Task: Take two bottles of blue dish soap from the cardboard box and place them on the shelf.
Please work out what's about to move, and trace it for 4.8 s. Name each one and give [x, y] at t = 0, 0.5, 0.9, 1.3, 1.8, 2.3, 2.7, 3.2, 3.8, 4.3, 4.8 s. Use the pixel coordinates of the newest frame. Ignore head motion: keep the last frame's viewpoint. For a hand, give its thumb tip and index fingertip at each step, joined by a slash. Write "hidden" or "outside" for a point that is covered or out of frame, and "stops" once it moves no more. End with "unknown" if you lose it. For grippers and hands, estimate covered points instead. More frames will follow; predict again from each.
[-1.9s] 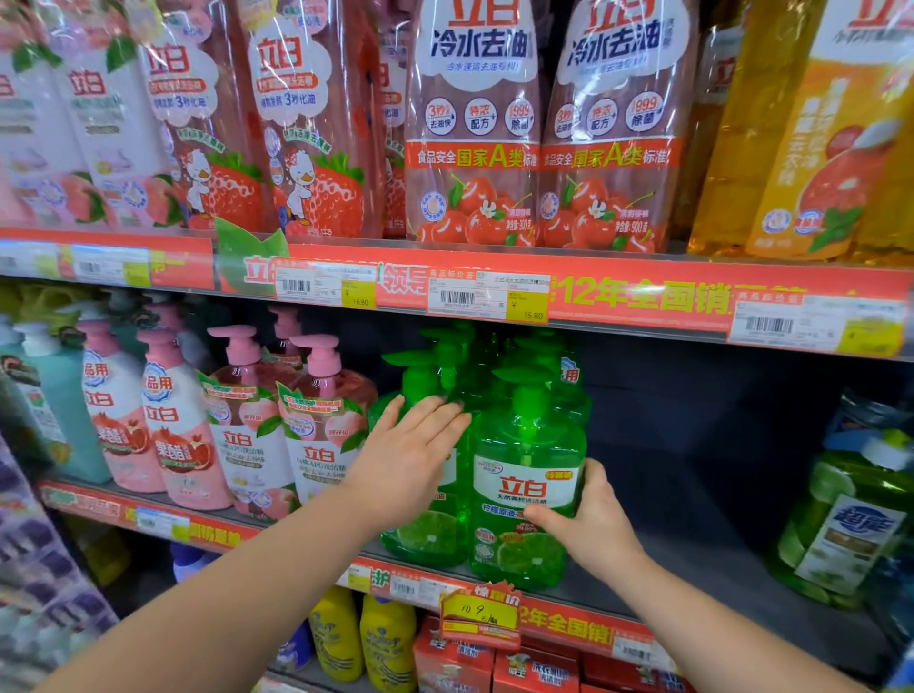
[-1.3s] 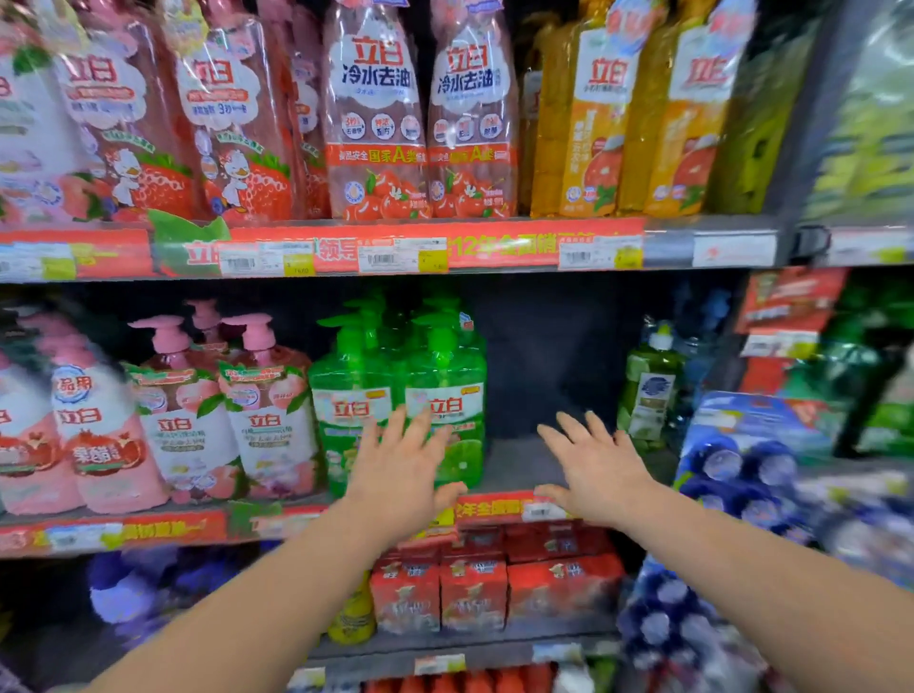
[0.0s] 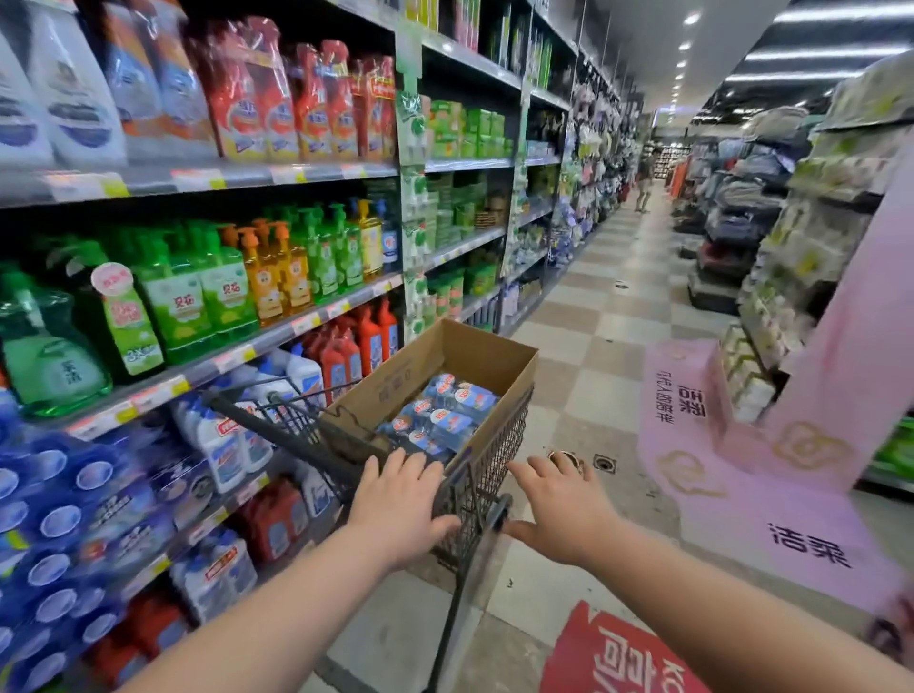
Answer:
blue dish soap pump bottle: [423, 434] [423, 434] [423, 434] [423, 434] [423, 434] [423, 434] [448, 437] [448, 441] [439, 412] [421, 379] [413, 424]
blue dish soap pump bottle: [447, 421] [447, 421] [447, 421] [447, 421] [447, 421] [447, 421] [474, 421] [473, 422] [455, 396] [420, 361] [400, 371]
left hand: [462, 512]/[440, 455] [537, 433]/[520, 403] [540, 387]/[524, 365] [523, 363]/[501, 351] [474, 380]/[447, 376] [453, 407]/[423, 411] [453, 418]/[443, 432] [456, 420]/[446, 434] [451, 388]/[436, 401] [450, 343]/[424, 361] [450, 379]/[428, 392]
right hand: [500, 517]/[507, 452] [568, 431]/[571, 395] [564, 379]/[564, 354] [552, 350]/[543, 333] [501, 364]/[487, 352] [478, 386]/[467, 379] [466, 399]/[465, 400] [468, 402]/[466, 404] [461, 371]/[452, 371] [440, 329]/[424, 330] [444, 324]/[410, 343]

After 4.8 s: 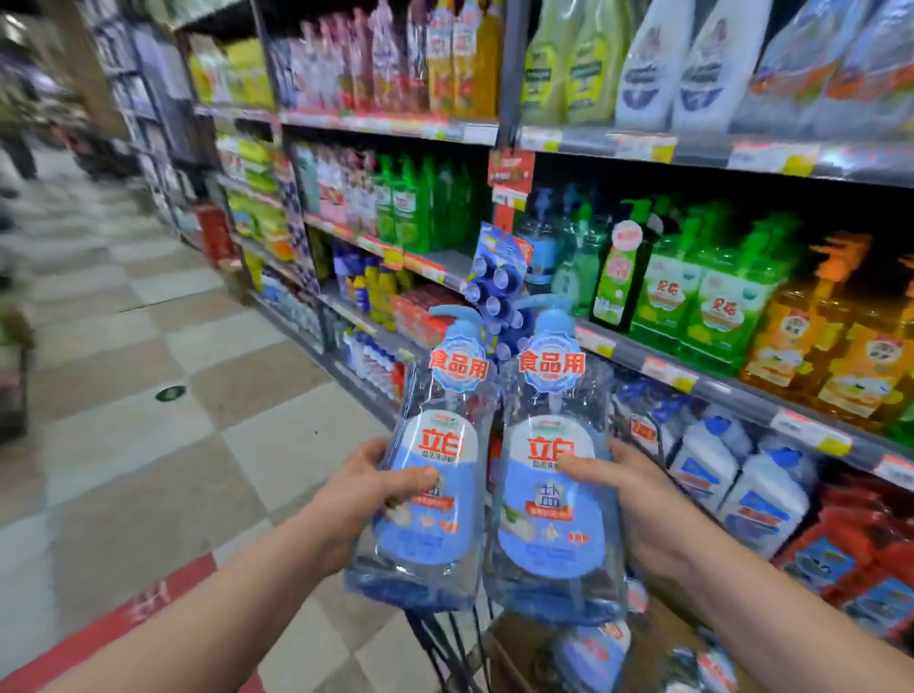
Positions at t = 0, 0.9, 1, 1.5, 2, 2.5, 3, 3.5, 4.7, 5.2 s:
blue dish soap pump bottle: [431, 479] [190, 333] [210, 309] [299, 264] [352, 235] [378, 218] [394, 214] [391, 211] [457, 220] [468, 221]
blue dish soap pump bottle: [553, 479] [278, 320] [288, 302] [347, 259] [389, 231] [434, 222] [454, 219] [465, 216] [456, 209] [456, 209]
left hand: [440, 492]/[426, 462] [189, 334]/[187, 328] [213, 312]/[209, 308] [299, 263]/[301, 261] [351, 235]/[355, 232] [373, 217]/[383, 215] [392, 213]/[397, 210] [385, 208]/[396, 209] [436, 195]/[444, 178] [433, 203]/[443, 188]
right hand: [555, 473]/[544, 445] [267, 306]/[276, 303] [281, 289]/[290, 287] [340, 249]/[352, 249] [382, 223]/[402, 227] [431, 217]/[446, 216] [451, 220]/[463, 212] [461, 221]/[477, 215] [456, 206]/[480, 193] [467, 210]/[488, 195]

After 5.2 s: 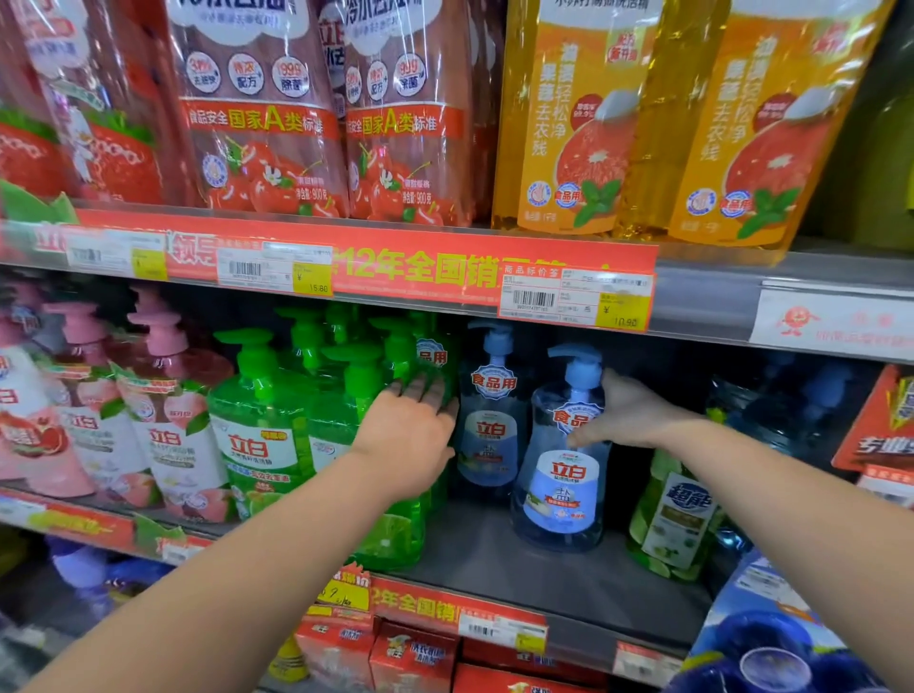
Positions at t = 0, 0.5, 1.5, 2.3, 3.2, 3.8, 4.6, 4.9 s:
blue dish soap pump bottle: [566, 464] [587, 444] [581, 439] [581, 439] [581, 439] hidden hidden hidden
small green bottle with white cap: [680, 507] [680, 507] [684, 510] [696, 517] [716, 536] [716, 536] hidden hidden
left hand: [455, 441]/[454, 386] [454, 442]/[456, 387] [456, 442]/[460, 388] [470, 438]/[464, 378] outside/[595, 610] unknown
right hand: [562, 442]/[572, 383] [589, 425]/[597, 385] [689, 485]/[678, 434] [641, 465]/[645, 408] outside/[734, 650] unknown

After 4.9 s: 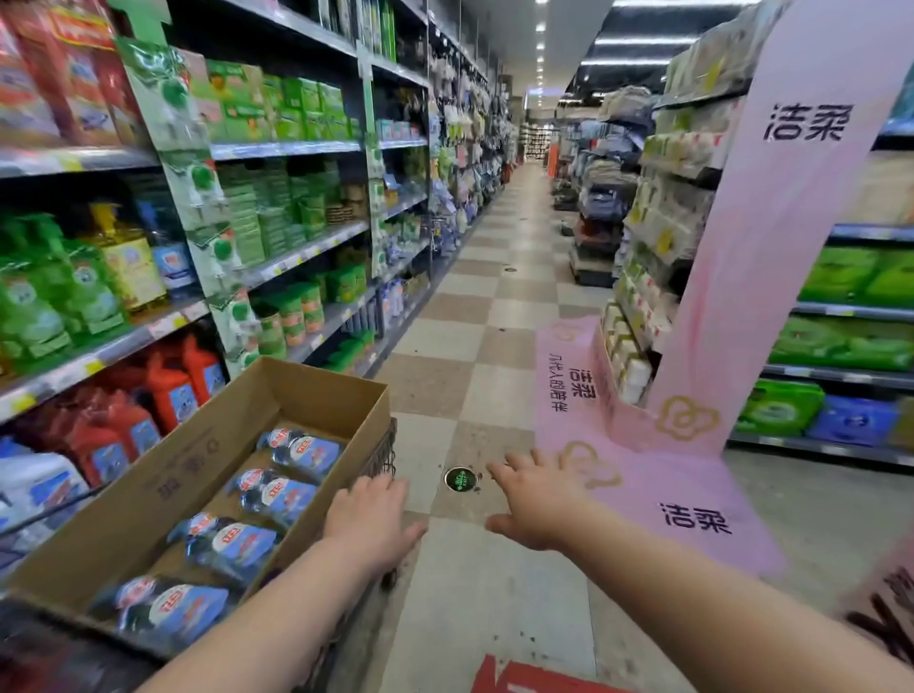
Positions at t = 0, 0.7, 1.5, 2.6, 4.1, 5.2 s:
blue dish soap pump bottle: [278, 497] [278, 497] [278, 497] [290, 507] [224, 481] outside
blue dish soap pump bottle: [304, 451] [304, 451] [304, 451] [315, 458] [247, 422] [7, 649]
left hand: [426, 516]/[404, 486] [326, 450]/[288, 444] [269, 453]/[239, 460] [281, 490]/[271, 516] [214, 464]/[200, 484] outside
right hand: [483, 515]/[491, 465] [386, 414]/[378, 391] [314, 422]/[308, 412] [296, 457]/[308, 458] [224, 424]/[220, 427] outside

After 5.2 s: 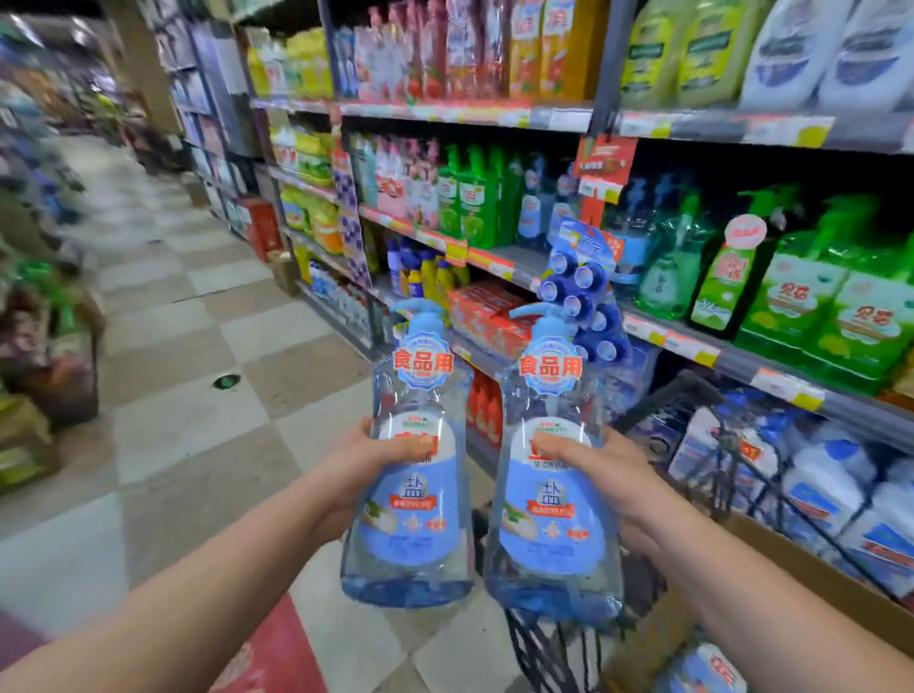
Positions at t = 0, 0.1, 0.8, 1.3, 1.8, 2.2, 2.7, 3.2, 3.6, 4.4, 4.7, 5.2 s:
blue dish soap pump bottle: [414, 474] [356, 452] [282, 329] [347, 272] [405, 236] [429, 223] [441, 215] [449, 214] [463, 213] [532, 219] [539, 225] [540, 224]
blue dish soap pump bottle: [553, 483] [483, 456] [358, 325] [405, 270] [443, 234] [476, 217] [508, 210] [515, 213] [509, 203] stops
left hand: [436, 455]/[424, 431] [374, 428]/[370, 408] [290, 307]/[290, 305] [353, 258]/[354, 254] [408, 224]/[414, 223] [429, 209]/[437, 210] [441, 201]/[446, 205] [451, 198]/[454, 201] [461, 200]/[466, 198] [528, 214]/[539, 211] [536, 226]/[537, 214] [509, 200]/[523, 179]
right hand: [533, 445]/[539, 435] [466, 423]/[472, 415] [346, 308]/[353, 299] [395, 255]/[407, 252] [443, 229]/[455, 226] [477, 211]/[497, 209] [506, 212]/[517, 207] [510, 217]/[531, 213] [510, 211]/[522, 215] [525, 200]/[541, 178] [529, 209]/[553, 187] [531, 213]/[557, 189]

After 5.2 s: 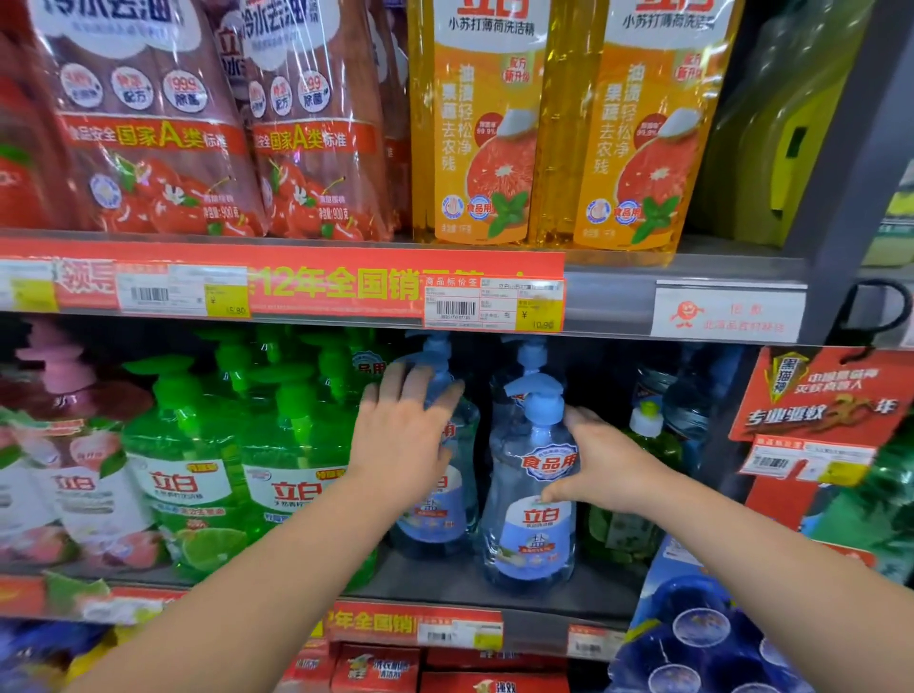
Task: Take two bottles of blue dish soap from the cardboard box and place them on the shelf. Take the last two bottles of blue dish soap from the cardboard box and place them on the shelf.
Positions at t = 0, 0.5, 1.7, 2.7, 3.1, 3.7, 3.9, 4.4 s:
blue dish soap pump bottle: [533, 493] [538, 477] [535, 470] [525, 481] [525, 481] hidden hidden hidden
left hand: [437, 465]/[444, 400] [411, 477]/[440, 431] [413, 474]/[466, 408] outside/[545, 620] outside unknown
right hand: [533, 493]/[538, 405] [535, 469]/[550, 383] [535, 465]/[548, 377] outside/[716, 624] unknown

